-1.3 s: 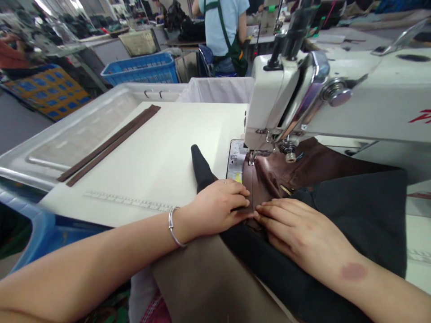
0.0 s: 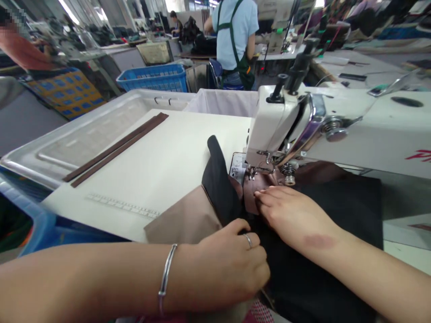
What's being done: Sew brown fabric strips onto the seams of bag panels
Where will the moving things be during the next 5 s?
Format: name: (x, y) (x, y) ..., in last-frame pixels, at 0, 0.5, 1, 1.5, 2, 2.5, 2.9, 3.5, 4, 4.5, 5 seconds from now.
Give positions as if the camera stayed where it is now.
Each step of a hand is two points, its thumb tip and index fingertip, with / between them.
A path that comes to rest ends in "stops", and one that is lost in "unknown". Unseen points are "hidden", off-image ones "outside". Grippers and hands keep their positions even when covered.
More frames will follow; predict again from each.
black and tan bag panel with brown lining and strip: (279, 238) (269, 239) (271, 250) (259, 238) stops
left hand: (257, 278)/(256, 272) (239, 237)/(228, 218) outside (231, 204)/(217, 193) (239, 194)/(238, 192) (238, 198)/(236, 192) (239, 200)/(241, 188) (244, 191)/(250, 192) (244, 192)/(250, 194) (247, 196)/(249, 194) (246, 191)/(241, 197)

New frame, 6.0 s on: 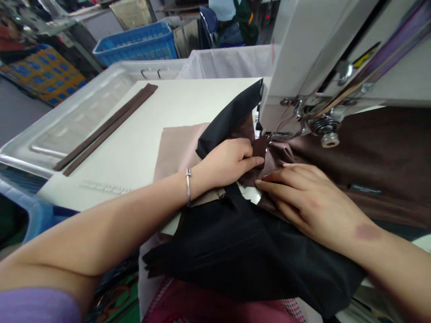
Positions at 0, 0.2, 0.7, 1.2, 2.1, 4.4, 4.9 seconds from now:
black and tan bag panel with brown lining and strip: (269, 226) (267, 226) (268, 221) (270, 213) (270, 204) (265, 205) (279, 213)
left hand: (264, 161)/(250, 170) (265, 159)/(250, 170) (255, 188)/(259, 181) (257, 176)/(260, 173) (259, 165)/(260, 164) (251, 150)/(254, 147) (251, 171)/(259, 156)
right hand: (273, 199)/(257, 188) (273, 199)/(257, 187) (273, 197)/(263, 181) (277, 185)/(264, 172) (278, 174)/(264, 163) (280, 162)/(267, 161) unknown

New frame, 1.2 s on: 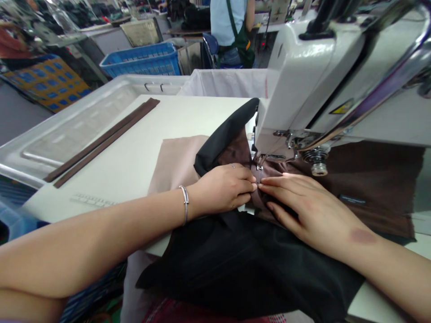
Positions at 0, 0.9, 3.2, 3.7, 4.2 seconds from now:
black and tan bag panel with brown lining and strip: (266, 233) (266, 223) (261, 224) (275, 233) (281, 236)
left hand: (253, 194)/(256, 190) (255, 183)/(257, 181) (248, 167)/(251, 164) (248, 189)/(256, 173) (253, 194)/(261, 175)
right hand: (273, 205)/(260, 190) (273, 193)/(260, 181) (276, 181)/(264, 179) unknown

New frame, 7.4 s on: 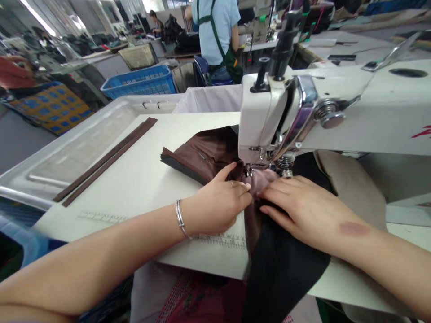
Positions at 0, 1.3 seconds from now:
black and tan bag panel with brown lining and strip: (273, 202) (270, 191)
left hand: (238, 208)/(246, 203) (178, 153)/(174, 122)
right hand: (266, 209)/(260, 198) (264, 200)/(253, 185)

